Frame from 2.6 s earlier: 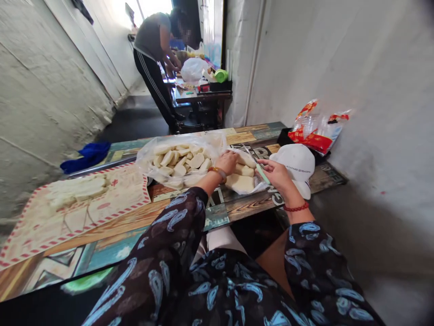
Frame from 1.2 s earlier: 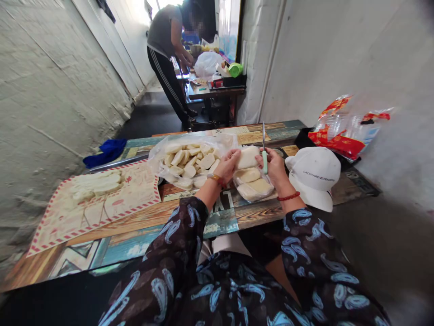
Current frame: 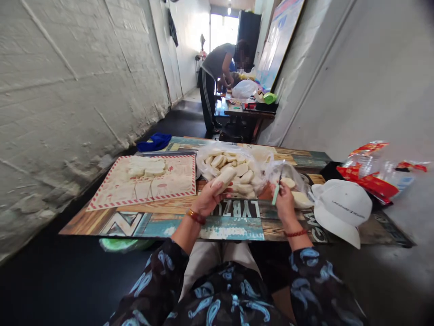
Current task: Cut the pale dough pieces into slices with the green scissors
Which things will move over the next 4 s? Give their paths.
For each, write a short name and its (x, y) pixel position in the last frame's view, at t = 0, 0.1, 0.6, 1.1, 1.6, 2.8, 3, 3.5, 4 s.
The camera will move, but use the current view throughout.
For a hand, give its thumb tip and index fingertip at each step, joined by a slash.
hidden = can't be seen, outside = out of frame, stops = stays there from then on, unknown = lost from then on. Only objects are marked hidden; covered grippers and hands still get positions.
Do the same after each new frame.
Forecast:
green-handled scissors: (287, 182) (284, 183) (251, 185) (235, 182) (233, 202) (246, 181) (254, 182) (256, 197) (258, 200)
pale dough block: (224, 177) (220, 181) (223, 178) (221, 181) (212, 199) (232, 185) (225, 183) (227, 185) (228, 188)
left hand: (225, 182)/(231, 177) (216, 181)/(225, 178) (222, 180)/(222, 171) (221, 184)/(218, 176) (214, 198)/(214, 194) (233, 194)/(231, 179) (226, 184)/(226, 177) (230, 187)/(228, 179) (231, 189)/(229, 179)

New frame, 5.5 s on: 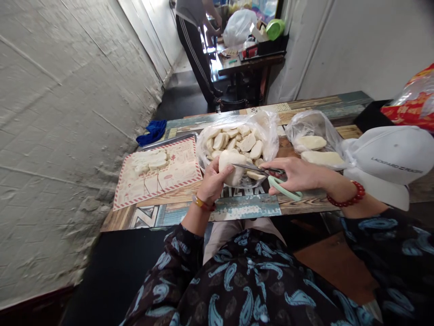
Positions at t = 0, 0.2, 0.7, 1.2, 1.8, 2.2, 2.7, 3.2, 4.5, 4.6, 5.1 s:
green-handled scissors: (269, 175) (267, 175) (263, 173) (265, 174) (261, 177) (262, 177) (258, 175) (256, 169) (268, 177) stops
left hand: (233, 167)/(232, 157) (234, 167)/(234, 157) (234, 166)/(235, 158) (227, 164)/(234, 160) (230, 170)/(237, 163) (231, 167)/(238, 162) (230, 169)/(237, 167) (229, 162)/(236, 165) stops
right hand: (268, 193)/(257, 170) (269, 193)/(256, 170) (266, 185)/(258, 174) (267, 188)/(259, 171) (261, 192)/(252, 172) (259, 187)/(255, 174) (259, 189)/(251, 171) (252, 181)/(249, 168) (269, 196)/(260, 169) stops

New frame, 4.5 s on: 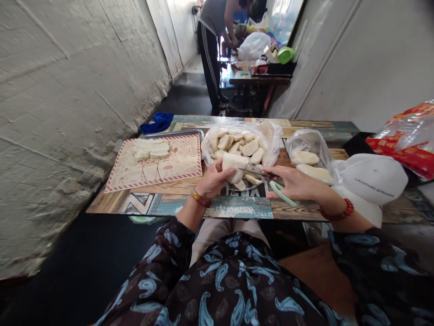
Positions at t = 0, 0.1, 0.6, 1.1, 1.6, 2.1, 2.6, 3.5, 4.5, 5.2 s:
green-handled scissors: (267, 179) (266, 178) (266, 178) (265, 176) (264, 176) (265, 176) (267, 176) (267, 176) (258, 175) (259, 174)
left hand: (235, 170)/(236, 161) (236, 171)/(237, 162) (238, 171)/(239, 161) (238, 168)/(239, 159) (236, 168)/(238, 158) (238, 167)/(239, 160) (239, 166)/(241, 159) (233, 163)/(239, 160) (232, 164)/(239, 161) (228, 160)/(236, 158)
right hand: (266, 197)/(260, 172) (266, 197)/(260, 171) (264, 197)/(258, 171) (263, 195)/(256, 170) (262, 196)/(254, 171) (263, 195)/(257, 171) (263, 190)/(259, 176) (265, 191)/(259, 173) (254, 189)/(249, 171) (254, 183)/(253, 171)

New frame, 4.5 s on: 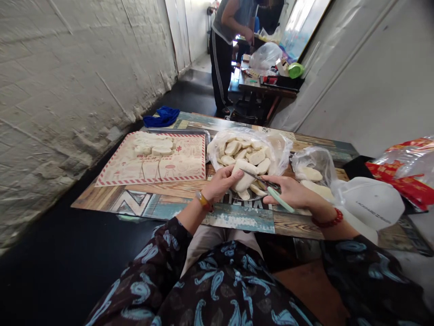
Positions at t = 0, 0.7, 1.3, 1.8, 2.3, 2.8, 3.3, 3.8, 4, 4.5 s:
green-handled scissors: (267, 187) (269, 186) (264, 187) (266, 182) (269, 183) (265, 175) (261, 172) (267, 171) (270, 181) (267, 183)
pale dough block: (244, 175) (244, 174) (243, 176) (242, 172) (245, 172) (245, 167) (236, 164) (236, 160) stops
left hand: (245, 174)/(250, 170) (242, 169)/(248, 166) (243, 173)/(247, 170) (242, 168)/(247, 170) (246, 168)/(248, 162) (248, 163)/(250, 163) (241, 160)/(244, 159) (235, 153)/(240, 151) (232, 149)/(238, 151) (237, 157)/(240, 150)
right hand: (263, 201)/(257, 181) (264, 195)/(261, 181) (259, 200)/(254, 180) (260, 192)/(256, 182) (263, 193)/(258, 182) (260, 185)/(255, 174) (255, 183)/(252, 171) (258, 179)/(258, 172) (261, 190)/(262, 174) (259, 195)/(262, 174)

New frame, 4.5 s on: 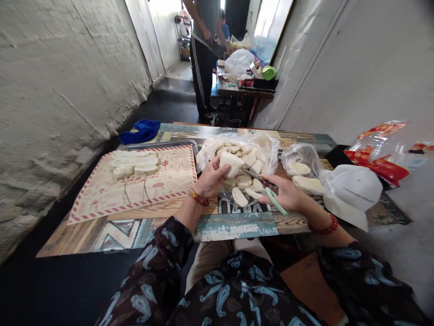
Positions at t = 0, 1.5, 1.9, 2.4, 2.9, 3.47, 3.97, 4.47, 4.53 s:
pale dough block: (231, 165) (235, 165) (234, 165) (236, 165) (235, 166) (235, 167) (237, 169) (235, 173) (235, 174)
left hand: (231, 166)/(232, 157) (238, 170)/(239, 166) (237, 169)/(238, 165) (236, 169)/(238, 164) (235, 168)/(237, 166) (237, 170)/(236, 168) (238, 172)/(238, 170) unknown
right hand: (259, 200)/(257, 177) (259, 197)/(254, 175) (259, 198)/(253, 178) (260, 191)/(257, 179) (261, 192)/(258, 182) (262, 198)/(256, 180) (256, 194)/(251, 176) (259, 191)/(256, 179) (259, 191)/(256, 180)

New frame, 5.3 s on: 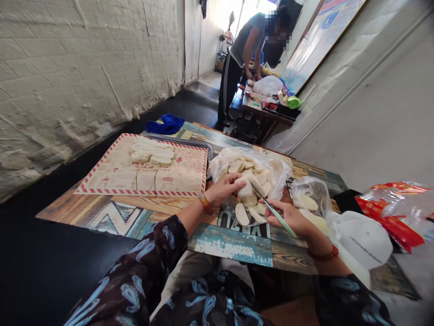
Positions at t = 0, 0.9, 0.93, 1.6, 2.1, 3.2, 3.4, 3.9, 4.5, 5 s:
pale dough block: (245, 187) (242, 184) (242, 184) (243, 178) (245, 177) (246, 181) stops
left hand: (248, 183)/(247, 184) (249, 189)/(246, 179) (248, 189)/(245, 179) (245, 178)/(247, 175) (247, 181)/(247, 173) (249, 183)/(249, 181) stops
right hand: (265, 219)/(258, 204) (258, 211)/(255, 201) (257, 210)/(255, 201) (264, 210)/(265, 194) (262, 220)/(263, 196) (263, 214)/(262, 202) (263, 213)/(262, 202) (268, 217)/(267, 199) (266, 217)/(265, 198) (266, 218)/(263, 198)

